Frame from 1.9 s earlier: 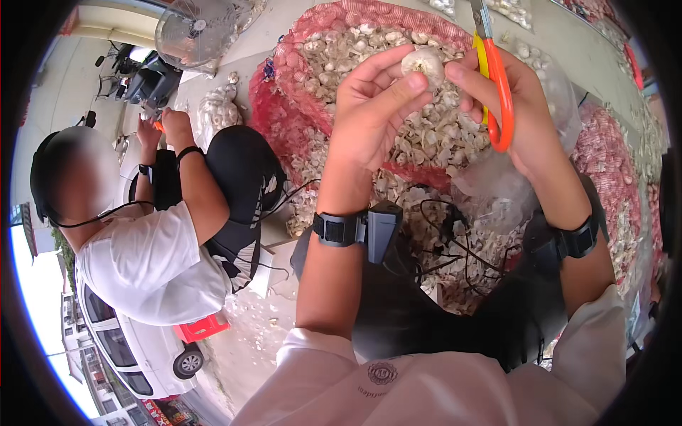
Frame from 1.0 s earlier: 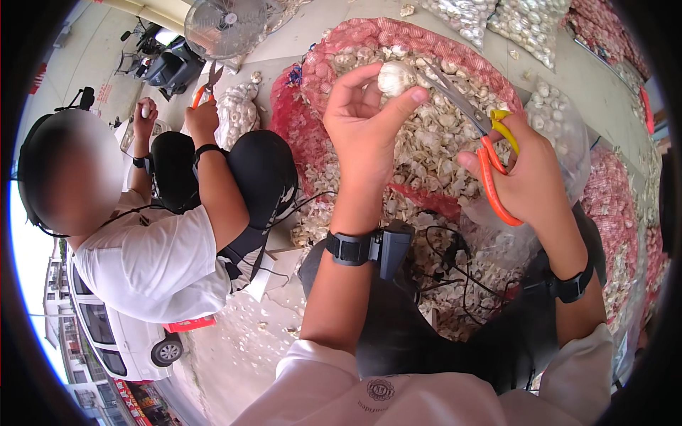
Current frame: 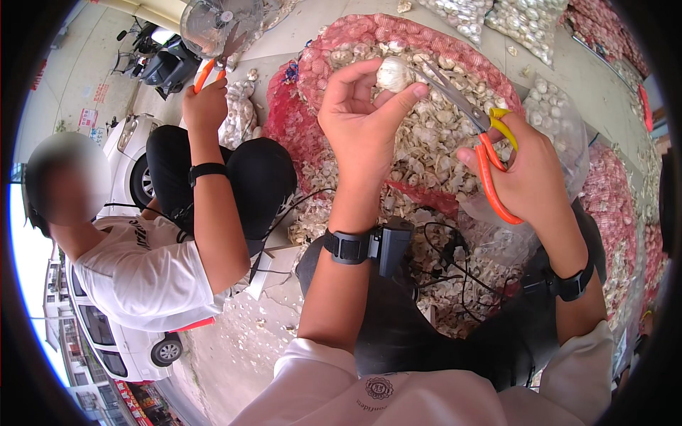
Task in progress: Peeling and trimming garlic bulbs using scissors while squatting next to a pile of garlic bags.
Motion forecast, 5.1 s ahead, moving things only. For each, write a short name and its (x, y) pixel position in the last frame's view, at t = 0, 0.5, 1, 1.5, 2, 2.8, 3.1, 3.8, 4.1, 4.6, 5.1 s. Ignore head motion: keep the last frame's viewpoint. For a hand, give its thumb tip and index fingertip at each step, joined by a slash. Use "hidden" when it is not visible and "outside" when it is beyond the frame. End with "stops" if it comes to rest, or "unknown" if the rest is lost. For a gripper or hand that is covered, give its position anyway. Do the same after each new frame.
orange and yellow scissors: (486, 129) (484, 131) (482, 129) (501, 112) (526, 90) (520, 97) (529, 98) (532, 93) (526, 93) (530, 87) (535, 87)
white garlic bulb: (394, 75) (399, 74) (404, 75) (442, 86) (474, 112) (475, 118) (477, 118) (472, 112) (469, 118) (474, 114) (484, 112)
left hand: (417, 91)/(378, 62) (417, 90)/(385, 60) (423, 94)/(393, 63) (449, 105)/(427, 73) (468, 122)/(465, 89) (471, 125)/(472, 101) (475, 124)/(475, 100) (461, 122)/(468, 91) (452, 120)/(459, 96) (460, 126)/(467, 98) (465, 121)/(470, 96)
right hand: (463, 158)/(494, 124) (462, 157)/(491, 127) (458, 156)/(489, 128) (473, 128)/(499, 136) (492, 108)/(496, 106) (488, 120)/(495, 106) (492, 124)/(497, 104) (482, 119)/(493, 105) (473, 127)/(488, 110) (482, 119)/(493, 102) (503, 101)/(500, 102)

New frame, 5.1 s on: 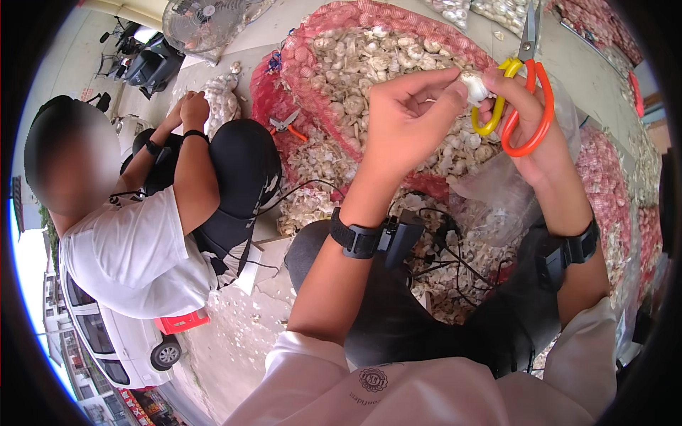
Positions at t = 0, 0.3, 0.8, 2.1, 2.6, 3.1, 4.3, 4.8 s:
orange and yellow scissors: (525, 63) (511, 61) (506, 54) (529, 69) (530, 68) (532, 70) (529, 69) (519, 72)
white garlic bulb: (473, 88) (458, 87) (454, 84) (482, 96) (476, 93) (476, 94) (469, 100) (466, 100)
left hand: (454, 98)/(458, 73) (451, 96)/(448, 74) (435, 85)/(434, 77) (456, 94)/(453, 91) (458, 89)/(460, 81) (451, 92)/(448, 90) (447, 100)/(444, 96) (446, 101)/(441, 97)
right hand: (493, 77)/(489, 79) (476, 79)/(474, 79) (468, 73)/(462, 71) (500, 88)/(491, 84) (497, 86)/(493, 84) (498, 91)/(495, 83) (489, 100)/(491, 83) (481, 96)/(481, 90)

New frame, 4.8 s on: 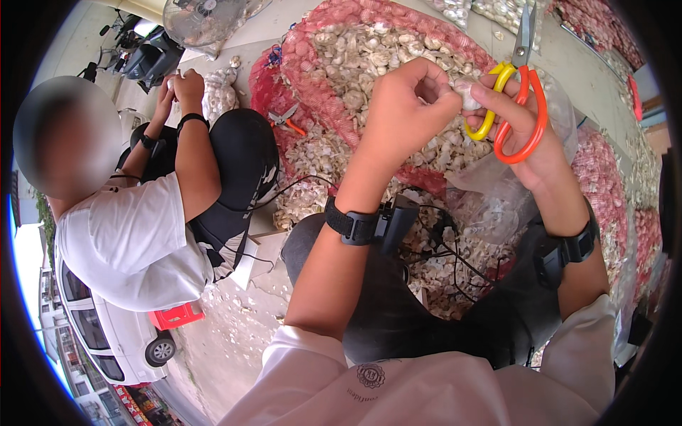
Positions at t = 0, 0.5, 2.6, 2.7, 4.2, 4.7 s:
left hand: (447, 95)/(441, 91) (447, 104)/(443, 80) (457, 96)/(459, 83) (456, 96)/(458, 83) (450, 94)/(452, 84) (428, 95)/(426, 82)

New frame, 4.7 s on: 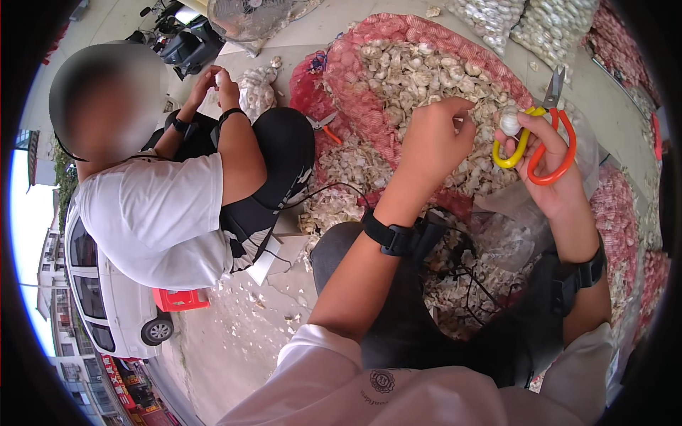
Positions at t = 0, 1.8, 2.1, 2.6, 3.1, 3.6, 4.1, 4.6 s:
orange and yellow scissors: (548, 111) (492, 129) (484, 127) (496, 123) (525, 98) (543, 90) (528, 78) (526, 77)
white garlic bulb: (510, 122) (451, 91) (442, 89) (448, 88) (477, 97) (490, 107) (479, 89) (477, 92)
left hand: (470, 121)/(469, 109) (461, 100)/(424, 79) (455, 100)/(420, 84) (460, 101)/(427, 84) (464, 89)/(473, 80) (487, 112)/(490, 88) (478, 109)/(475, 68) (478, 110)/(476, 75)
right hand: (528, 119)/(518, 114) (466, 162)/(506, 134) (462, 162)/(501, 133) (477, 149)/(510, 143) (492, 119)/(509, 120) (508, 109)/(514, 101) (500, 91)/(499, 85) (489, 93)/(494, 90)

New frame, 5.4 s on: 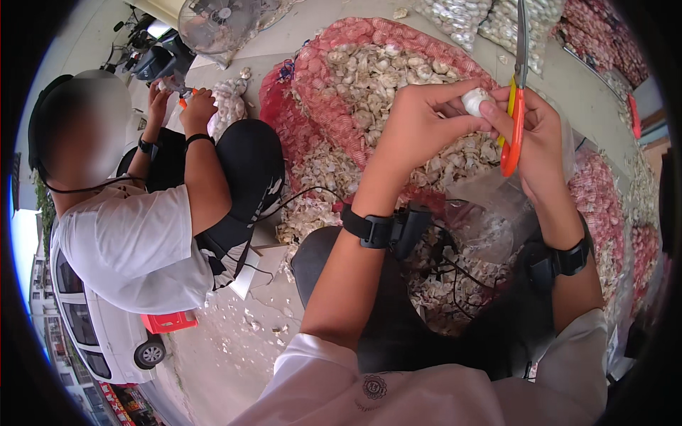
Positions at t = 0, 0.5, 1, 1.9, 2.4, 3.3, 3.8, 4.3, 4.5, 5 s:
orange and yellow scissors: (518, 89) (542, 87) (539, 91) (533, 98) (529, 101) (474, 117) (498, 97) (534, 89) (539, 91) (536, 94)
white garlic bulb: (476, 102) (480, 99) (477, 99) (461, 87) (484, 103) (433, 78) (448, 87) (485, 108) (493, 102) (491, 117)
left hand: (481, 124)/(479, 86) (481, 119)/(480, 78) (486, 104)/(488, 92) (456, 85)/(457, 79) (475, 106)/(477, 93) (429, 81)/(421, 63) (441, 89)/(443, 69) (480, 123)/(479, 91) (481, 121)/(480, 92) (477, 131)/(480, 117)
right hand: (486, 108)/(493, 99) (509, 105)/(505, 98) (504, 107)/(506, 101) (501, 114)/(507, 106) (498, 115)/(507, 105) (454, 140)/(486, 136) (470, 118)/(487, 129) (509, 104)/(500, 100) (514, 103)/(502, 99) (511, 110)/(499, 111)

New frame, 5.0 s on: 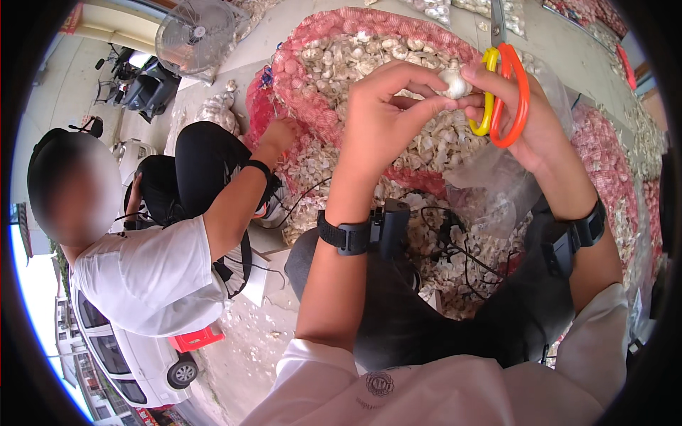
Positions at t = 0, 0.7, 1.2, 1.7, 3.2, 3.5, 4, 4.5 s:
orange and yellow scissors: (499, 48) (506, 98) (475, 73) (450, 67) (443, 105) (437, 118) (440, 194) (432, 189)
left hand: (444, 101)/(443, 86) (466, 102)/(454, 79) (469, 210)/(465, 213) (469, 219)/(462, 216) (351, 83)/(344, 92) (344, 94)/(345, 95) (357, 157)/(355, 145) (362, 162)/(357, 147)
right hand: (472, 71)/(463, 76) (477, 77)/(476, 86) (470, 76)/(473, 91) (444, 92)/(451, 123) (450, 127)/(465, 138) (448, 135)/(461, 145) (442, 216)/(455, 210) (437, 210)/(448, 201)

